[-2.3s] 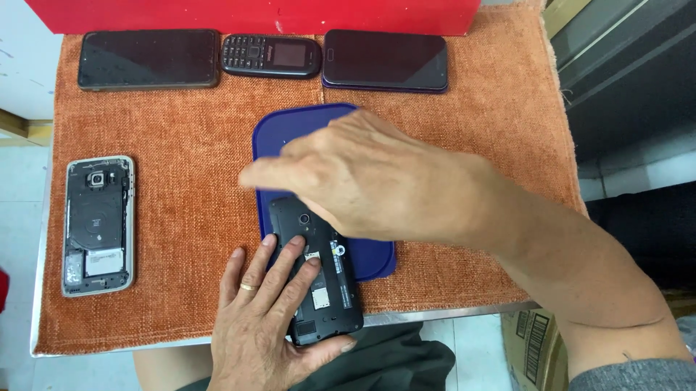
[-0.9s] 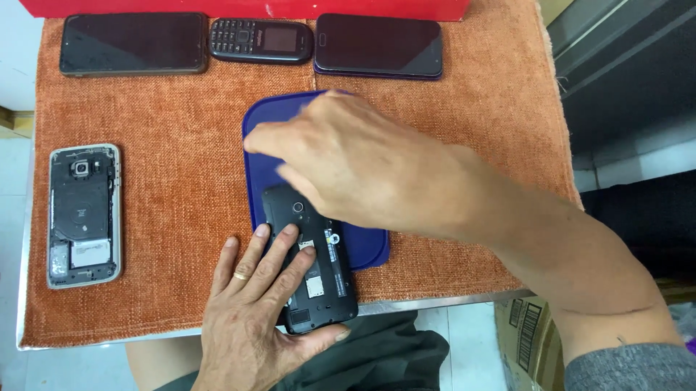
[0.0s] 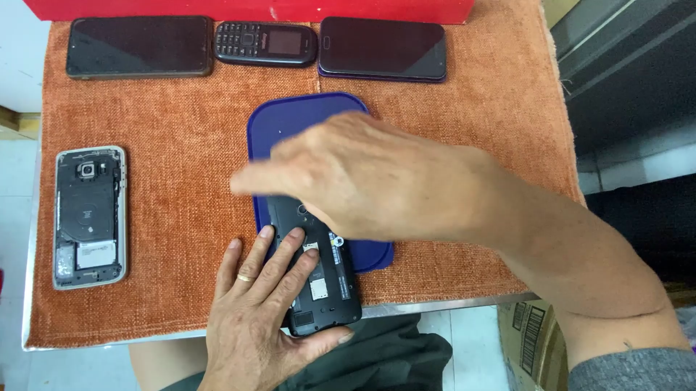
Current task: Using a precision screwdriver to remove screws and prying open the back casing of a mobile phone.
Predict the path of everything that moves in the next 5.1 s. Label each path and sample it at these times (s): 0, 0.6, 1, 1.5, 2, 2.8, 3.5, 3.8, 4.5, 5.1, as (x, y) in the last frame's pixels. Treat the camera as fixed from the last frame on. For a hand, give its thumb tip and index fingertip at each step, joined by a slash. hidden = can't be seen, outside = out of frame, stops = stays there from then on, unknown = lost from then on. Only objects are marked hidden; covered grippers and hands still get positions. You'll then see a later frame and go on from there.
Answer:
black smartphone with back cover removed: (313, 262) (310, 252) (310, 252) (310, 252) (322, 248) (318, 257) stops
left hand: (356, 330)/(317, 249) (312, 319)/(292, 282) unknown
right hand: (297, 170)/(260, 189) (300, 162)/(289, 169) (304, 166)/(288, 139) (311, 179)/(275, 166) (304, 163)/(302, 157) (327, 168)/(315, 177) (311, 167)/(296, 174) (312, 167)/(295, 186) (306, 159)/(270, 150) (296, 156)/(283, 159)

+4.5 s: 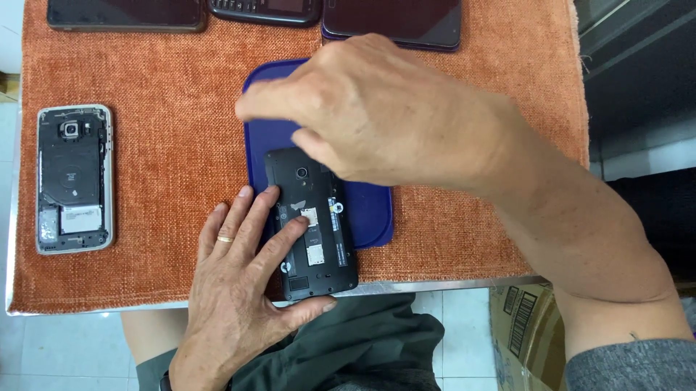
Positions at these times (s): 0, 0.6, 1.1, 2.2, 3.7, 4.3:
right hand: (298, 120)/(259, 107) (287, 115)/(273, 118) (303, 118)/(251, 117) (304, 120)/(258, 130) (321, 119)/(310, 139) (320, 114)/(299, 128)

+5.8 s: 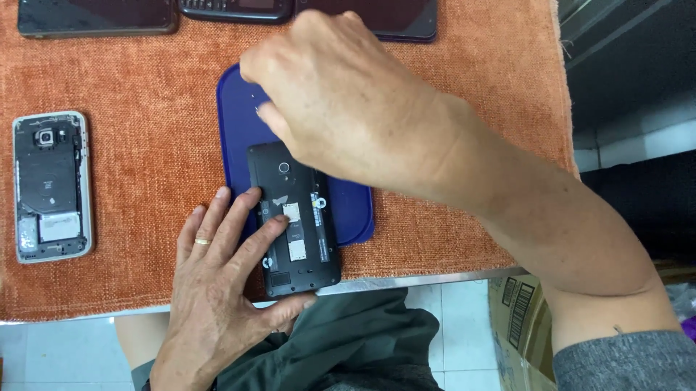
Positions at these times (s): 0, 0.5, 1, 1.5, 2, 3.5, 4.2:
left hand: (316, 300)/(285, 221) (315, 300)/(273, 211) (316, 297)/(286, 219) (317, 297)/(286, 219) (318, 295)/(285, 219) (313, 301)/(277, 232) (303, 290)/(275, 260)
right hand: (275, 98)/(290, 103) (275, 114)/(302, 112) (289, 107)/(248, 139) (265, 105)/(266, 111) (294, 129)/(281, 135) (263, 107)/(250, 103) (253, 103)/(228, 81)

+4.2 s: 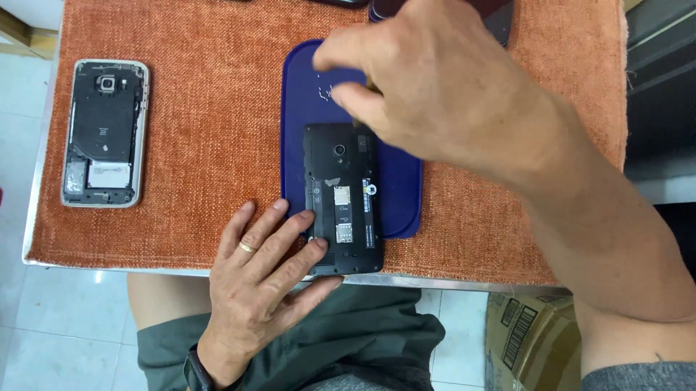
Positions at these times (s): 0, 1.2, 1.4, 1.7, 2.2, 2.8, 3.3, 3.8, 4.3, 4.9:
gold precision screwdriver: (372, 85) (364, 100) hidden hidden hidden hidden hidden hidden hidden hidden
left hand: (342, 275)/(323, 241) (350, 277)/(331, 228) (349, 273)/(330, 231) (347, 278)/(329, 234) (360, 278)/(346, 226) (362, 276)/(347, 226) stops
right hand: (340, 82)/(320, 56) (360, 90)/(313, 83) (362, 88)/(327, 77) (356, 68)/(363, 89) (352, 83)/(348, 113) (362, 88)/(339, 111) (348, 68)/(359, 104) (364, 100)/(338, 122) (341, 83)/(332, 85) (348, 70)/(347, 80)

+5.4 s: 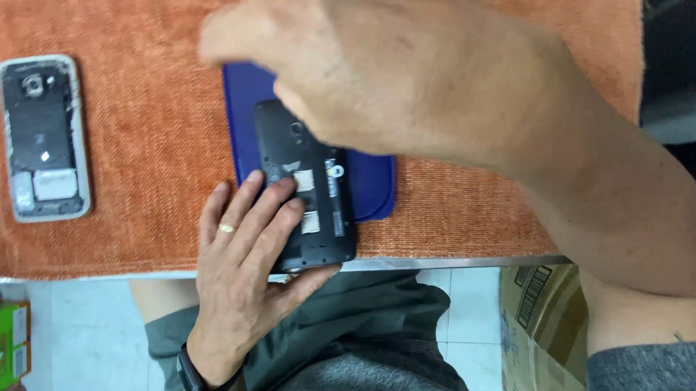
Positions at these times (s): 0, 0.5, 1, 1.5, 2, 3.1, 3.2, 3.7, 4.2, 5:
left hand: (339, 261)/(298, 205) (320, 262)/(298, 204) stops

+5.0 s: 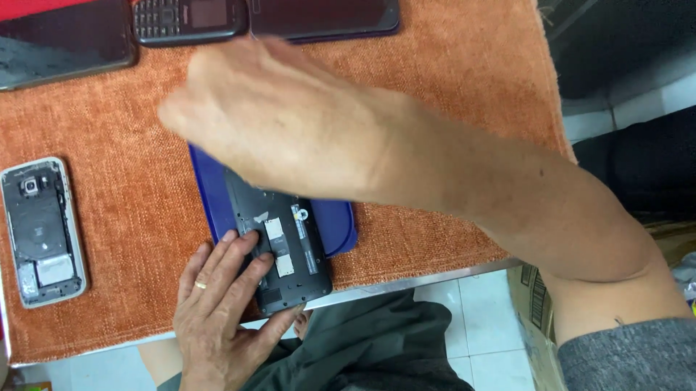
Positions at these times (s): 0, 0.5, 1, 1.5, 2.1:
left hand: (302, 301)/(268, 257) (303, 299)/(269, 255) (302, 304)/(292, 275) (301, 302)/(287, 275) (301, 301)/(285, 272)
right hand: (227, 109)/(226, 137) (246, 116)/(231, 152) (234, 132)/(221, 130) (242, 131)/(223, 129) (351, 47)/outside

